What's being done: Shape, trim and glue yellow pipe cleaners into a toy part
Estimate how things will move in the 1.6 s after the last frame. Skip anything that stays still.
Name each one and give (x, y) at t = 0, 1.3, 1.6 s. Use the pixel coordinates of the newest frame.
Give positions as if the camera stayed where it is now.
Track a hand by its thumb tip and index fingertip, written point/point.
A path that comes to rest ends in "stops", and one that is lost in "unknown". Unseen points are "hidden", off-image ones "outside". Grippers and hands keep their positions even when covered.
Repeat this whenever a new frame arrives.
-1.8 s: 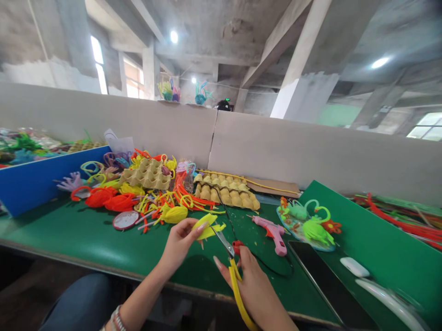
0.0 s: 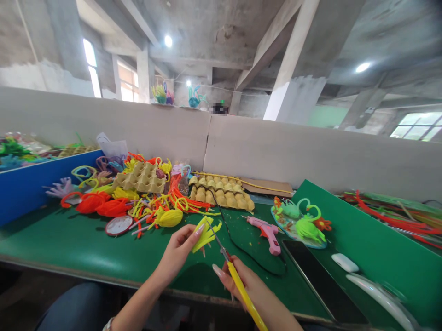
scissors with red and yellow handles: (230, 263) (220, 283) (221, 283)
right hand: (217, 268)/(219, 272) (218, 301)/(201, 289) (213, 302)/(200, 284)

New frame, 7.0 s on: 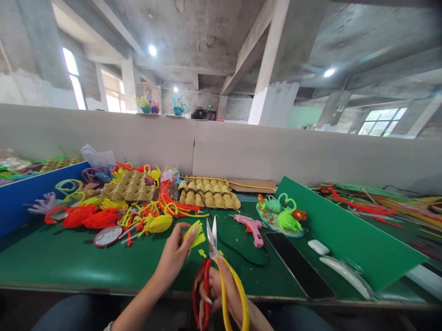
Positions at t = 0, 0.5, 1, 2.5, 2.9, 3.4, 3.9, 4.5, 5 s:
folded yellow pipe cleaner bundle: (196, 234) (194, 234) (191, 230) (187, 227) (180, 219) (179, 218) (182, 219) (194, 231) (199, 241)
scissors with red and yellow handles: (214, 262) (241, 247) (224, 241) (219, 243) stops
left hand: (196, 229)/(193, 231) (193, 230)/(190, 222) (191, 229)/(189, 223) (185, 226)/(182, 213) (177, 220)/(175, 208) (175, 218)/(171, 208) (180, 221)/(176, 207) (191, 230)/(188, 215) (196, 240)/(197, 221)
right hand: (218, 254)/(193, 279) (234, 251)/(238, 250) (227, 248)/(224, 236) (161, 314)/(177, 312) (171, 294)/(175, 257) (173, 264)/(176, 241) outside (206, 223)/(204, 223) (211, 217)/(211, 224)

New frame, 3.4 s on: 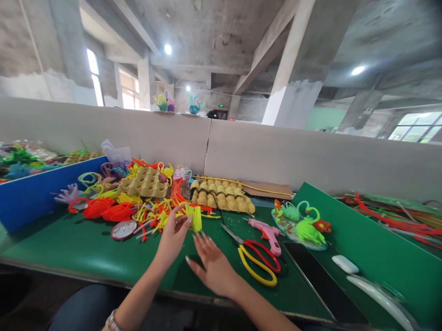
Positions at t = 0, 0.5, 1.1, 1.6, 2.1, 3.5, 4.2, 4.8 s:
folded yellow pipe cleaner bundle: (195, 218) (198, 219) (210, 233) (216, 243) (208, 233) (219, 241) (219, 240) (210, 230)
left hand: (192, 217)/(186, 206) (197, 221)/(191, 206) (208, 231)/(204, 215) (213, 243)/(213, 223) (207, 231)/(203, 217) (213, 236)/(215, 249) (214, 247)/(217, 235) (215, 236)/(217, 238)
right hand: (187, 264)/(189, 240) outside (224, 226)/(220, 225) (229, 220)/(228, 227) (228, 235)/(228, 244) (220, 229)/(218, 233) (221, 228)/(220, 232) (241, 239)/(248, 241)

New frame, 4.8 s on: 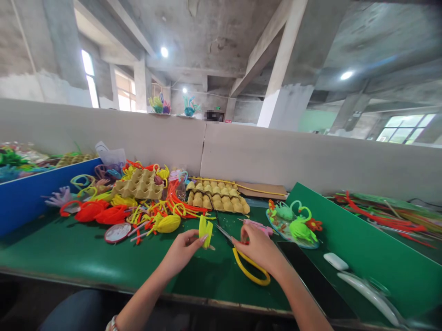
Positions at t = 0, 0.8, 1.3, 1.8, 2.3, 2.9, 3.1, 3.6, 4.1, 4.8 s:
scissors with red and yellow handles: (244, 252) (238, 242) (235, 233) (215, 246) (216, 245) (217, 245) (217, 245) (215, 247) (213, 249) (212, 251)
left hand: (210, 237)/(212, 239) (203, 229)/(207, 233) (199, 230)/(197, 230) (200, 229)/(206, 228) (197, 227)/(201, 224) (197, 229)/(195, 224) (195, 228)/(194, 226) (197, 231)/(198, 229) stops
right hand: (236, 239)/(242, 241) (251, 252)/(248, 245) (233, 235)/(242, 231) (212, 250)/(217, 239) (212, 250)/(219, 238) (213, 250)/(220, 238) (213, 250)/(220, 237) (213, 251)/(219, 240) (214, 253)/(217, 246) (213, 254)/(217, 254)

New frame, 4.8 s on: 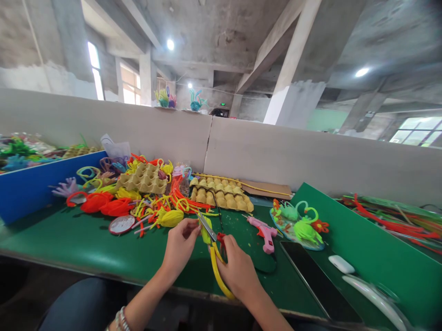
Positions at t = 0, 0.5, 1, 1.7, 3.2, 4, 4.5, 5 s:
scissors with red and yellow handles: (216, 247) (215, 249) (215, 248) (215, 248) (227, 238) (216, 245) stops
right hand: (216, 250)/(220, 250) (214, 249)/(219, 251) (215, 250)/(220, 252) (216, 252)/(219, 253) (222, 243)/(228, 236) (214, 249)/(219, 244) (214, 250)/(218, 249) (215, 252)/(219, 250)

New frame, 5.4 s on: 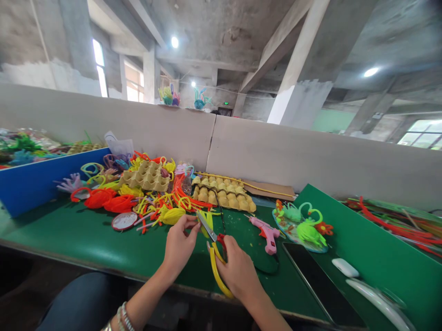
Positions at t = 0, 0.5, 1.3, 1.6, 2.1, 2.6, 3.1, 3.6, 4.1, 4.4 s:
scissors with red and yellow handles: (216, 246) (216, 247) (215, 246) (215, 246) (222, 241) (218, 246) (217, 246) (217, 245) (217, 244) (231, 235)
right hand: (217, 250)/(221, 249) (216, 250)/(220, 249) (216, 251)/(219, 249) (214, 250)/(219, 249) (219, 244)/(225, 241) (215, 249)/(221, 247) (214, 246)/(220, 249) (214, 246)/(219, 249) (216, 244)/(221, 247) (224, 238)/(232, 235)

